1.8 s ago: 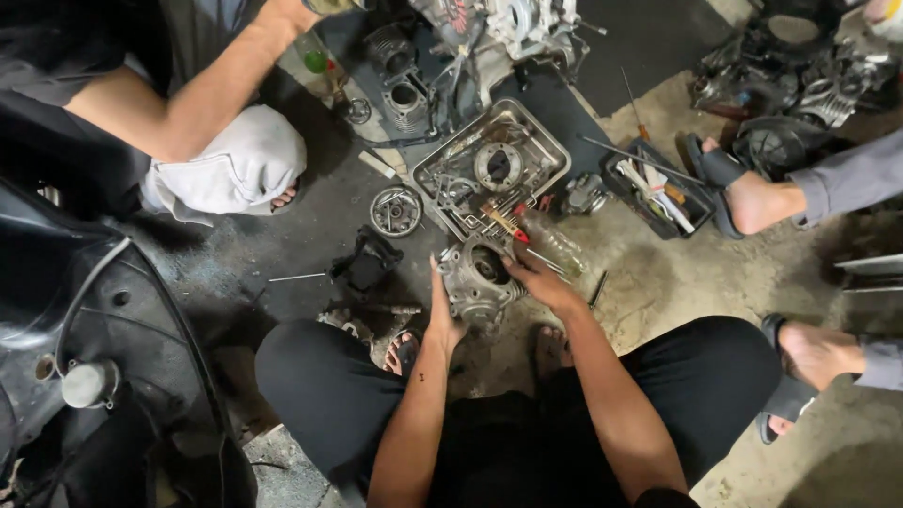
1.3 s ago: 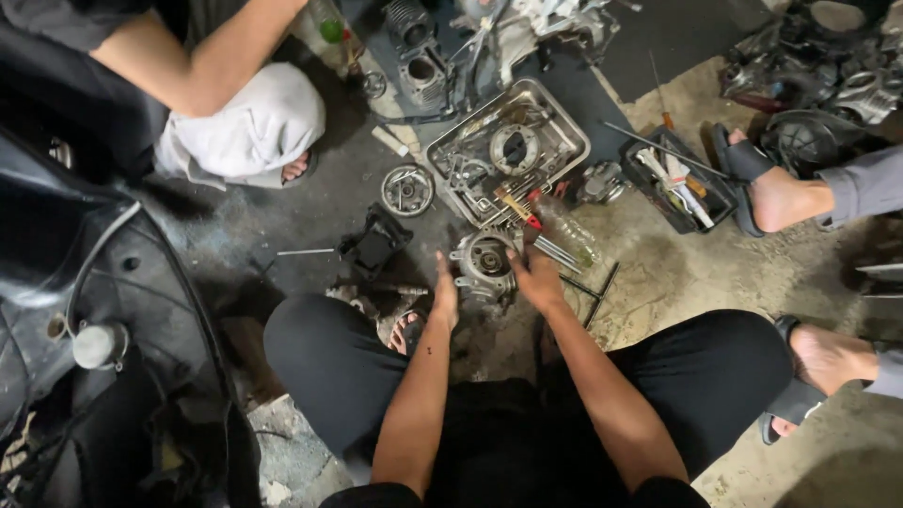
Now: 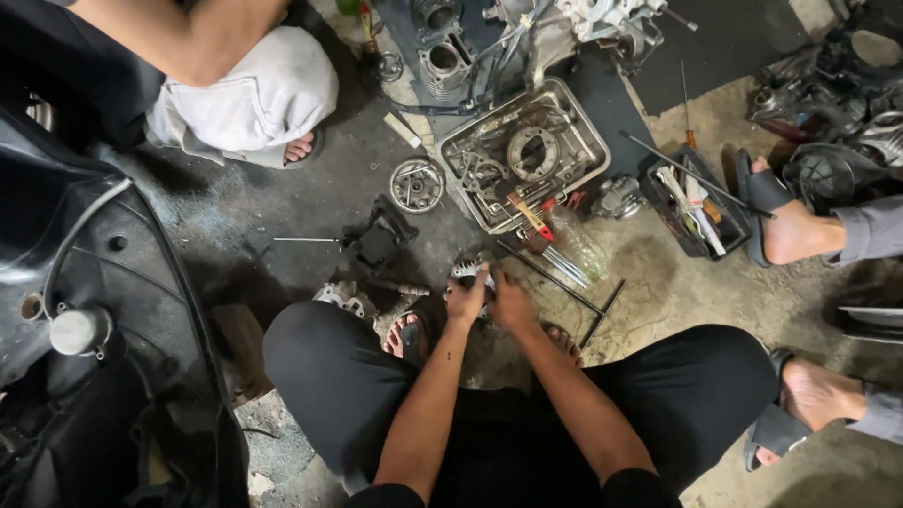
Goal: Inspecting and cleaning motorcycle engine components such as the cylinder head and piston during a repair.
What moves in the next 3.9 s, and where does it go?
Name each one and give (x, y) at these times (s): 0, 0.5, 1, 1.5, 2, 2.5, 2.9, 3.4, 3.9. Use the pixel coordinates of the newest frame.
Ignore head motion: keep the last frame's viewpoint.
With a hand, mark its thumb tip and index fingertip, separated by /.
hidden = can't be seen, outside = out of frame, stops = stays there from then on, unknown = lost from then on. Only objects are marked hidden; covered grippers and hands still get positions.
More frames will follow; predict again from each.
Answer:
grey metal engine cylinder part with round bore: (470, 285) (474, 288) (479, 293) (477, 283) (483, 278) (486, 274) (486, 275) (467, 285) (455, 289)
left hand: (486, 266)/(452, 279) (488, 268)/(454, 269) (478, 271)/(460, 275) (460, 263)/(449, 271) (460, 262)/(454, 271) (467, 266)/(452, 270) (458, 264)/(450, 264) (428, 277)/(424, 281) (426, 277)/(413, 292)
right hand: (489, 293)/(496, 276) (507, 294)/(504, 299) (502, 296)/(508, 296) (492, 286)/(502, 288) (503, 276)/(510, 275) (502, 274)/(517, 272) (506, 288)/(515, 288) (498, 270)/(506, 277) (463, 280)/(482, 278)

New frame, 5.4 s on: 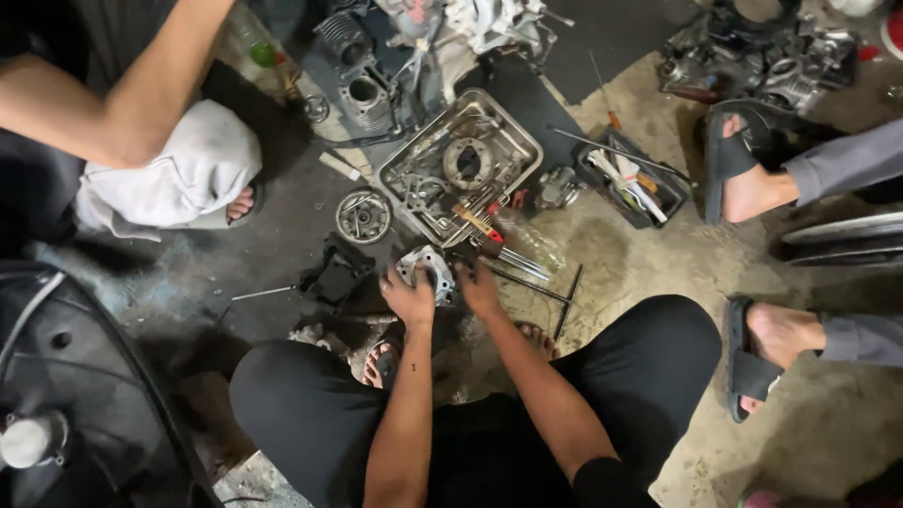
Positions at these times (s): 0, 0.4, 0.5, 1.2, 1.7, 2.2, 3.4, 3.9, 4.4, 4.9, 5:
left hand: (420, 267)/(391, 260) (466, 239)/(470, 234) (500, 255)/(492, 249) (312, 238)/(294, 212) (83, 347)/(66, 316) (27, 433)/(16, 407) (113, 378)/(95, 366) (99, 507)/outside (170, 383)/(127, 356) (225, 355)/(198, 333) (224, 355)/(198, 332)
right hand: (458, 262)/(467, 257) (467, 231)/(465, 239) (481, 228)/(466, 235) (470, 232)/(450, 230) (395, 298)/(394, 295) (321, 357)/(338, 334) (317, 362)/(348, 332) (281, 376)/(313, 339) (319, 343)/(349, 311) (329, 344)/(356, 313) (330, 346)/(357, 315)

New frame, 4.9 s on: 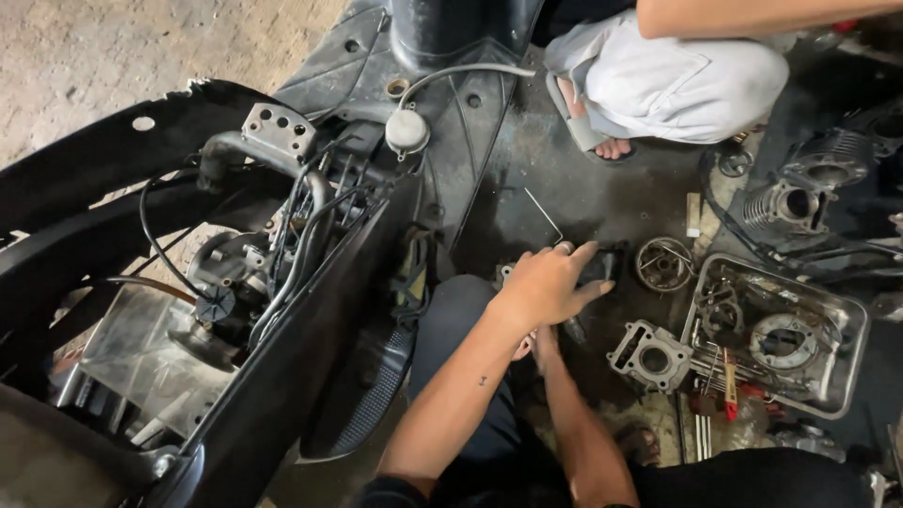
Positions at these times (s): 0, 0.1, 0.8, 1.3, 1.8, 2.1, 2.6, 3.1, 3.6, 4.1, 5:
dirty grey and yellow cloth: (413, 275) (413, 275) (413, 275) (413, 275) (413, 275) (413, 275) (404, 279) (537, 158) (603, 195) (593, 223) (581, 248)
left hand: (602, 286)/(591, 246) (600, 285)/(589, 245) (593, 306)/(563, 232) (588, 296)/(582, 251) (550, 263)/(540, 254) (568, 276)/(552, 266) (578, 273)/(558, 247) (591, 234)/(581, 242) (609, 229)/(594, 203) (557, 198)/(555, 199) (576, 209)/(563, 195)
right hand: (565, 324)/(584, 324) (566, 328)/(585, 327) (531, 301)/(548, 305) (539, 296)/(559, 296) (560, 273)/(572, 269) (504, 201)/(505, 186) (423, 262)/(419, 253) (562, 157)/(578, 167) (621, 184)/(634, 214) (658, 187)/(659, 222) (604, 246)/(599, 246)

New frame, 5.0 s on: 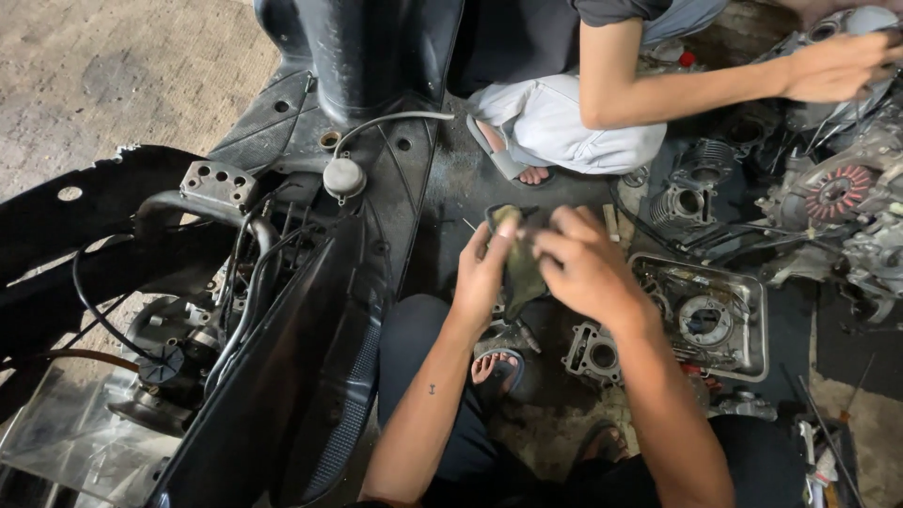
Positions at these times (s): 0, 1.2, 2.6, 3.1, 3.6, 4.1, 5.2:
dirty grey and yellow cloth: (522, 257) (522, 228) (539, 250) (559, 247) (584, 264) (551, 273) (542, 286)
left hand: (513, 222)/(500, 213) (498, 223)/(520, 240) (539, 257)/(538, 265) (530, 258)/(532, 265) (573, 299)/(571, 279) (541, 261)/(543, 253) (529, 260)/(522, 243)
right hand: (542, 252)/(537, 254) (534, 248)/(537, 208) (557, 244)/(573, 231) (582, 252)/(598, 243) (600, 238)/(625, 237) (594, 252)/(595, 215) (540, 278)/(550, 252)

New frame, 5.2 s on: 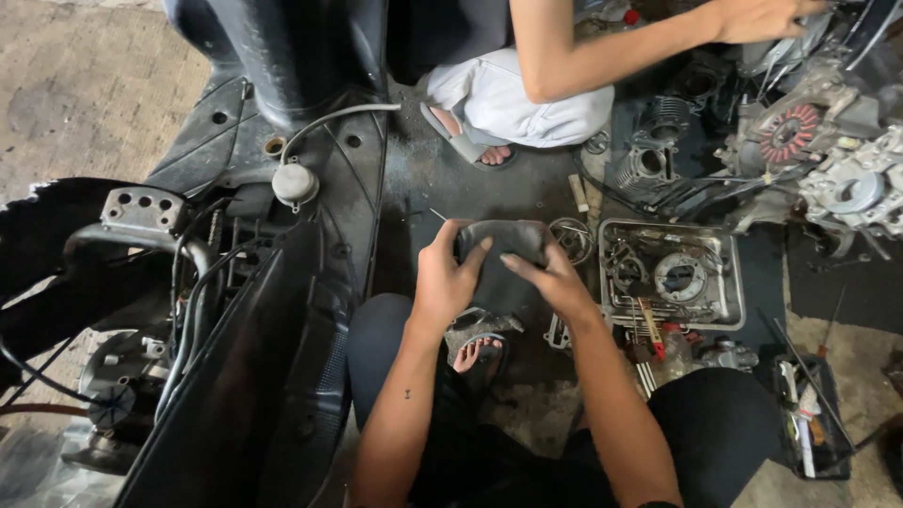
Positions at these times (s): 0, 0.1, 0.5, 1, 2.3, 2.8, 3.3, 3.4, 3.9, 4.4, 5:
silver cylinder head with flat bright face: (470, 325) (470, 325) (470, 325) hidden (504, 309) hidden hidden hidden (740, 313) (710, 317) (714, 322)
dirty grey and yellow cloth: (504, 265) (505, 266) (508, 279) (485, 336) (519, 317) (629, 341) (641, 360) (639, 359) (672, 289) (588, 257) (612, 256)
left hand: (486, 241)/(477, 225) (489, 242)/(474, 217) (480, 230)/(467, 209) (491, 237)/(485, 220) (510, 244)/(505, 232) (558, 247)/(529, 229) (534, 277)/(551, 271) (530, 280)/(551, 274) (503, 258)/(525, 250) (540, 264)/(512, 230) (544, 269)/(516, 230)
right hand: (502, 257)/(511, 229) (514, 241)/(517, 232) (502, 291)/(502, 267) (475, 308)/(495, 313) (500, 302)/(511, 307) (608, 298)/(609, 303) (618, 300)/(630, 323) (610, 295)/(620, 318) (694, 263)/(709, 238) (581, 262)/(593, 237) (615, 240)/(598, 232)

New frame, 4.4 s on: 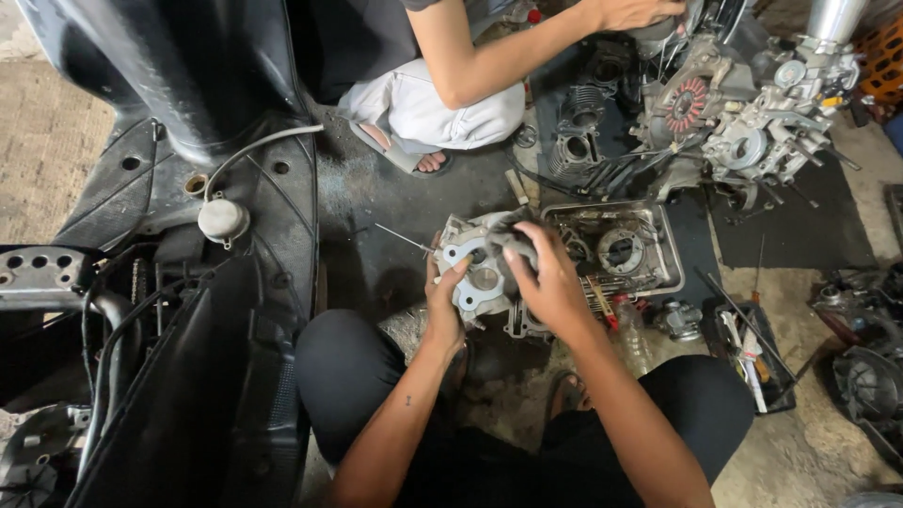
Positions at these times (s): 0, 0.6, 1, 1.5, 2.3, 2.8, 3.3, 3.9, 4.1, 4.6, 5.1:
dirty grey and yellow cloth: (514, 246) (535, 240) (529, 236) (520, 247) (530, 258) (541, 255) (537, 254) (485, 287) (480, 277) (488, 280) (491, 288)
right hand: (507, 250)/(516, 226) (534, 226)/(518, 221) (524, 225)/(527, 224) (511, 246)/(530, 231) (521, 256)/(523, 265) (512, 266)/(532, 242) (527, 268)/(538, 251) (493, 297)/(497, 292) (481, 294)/(483, 280) (502, 294)/(490, 276) (499, 304)/(495, 290)

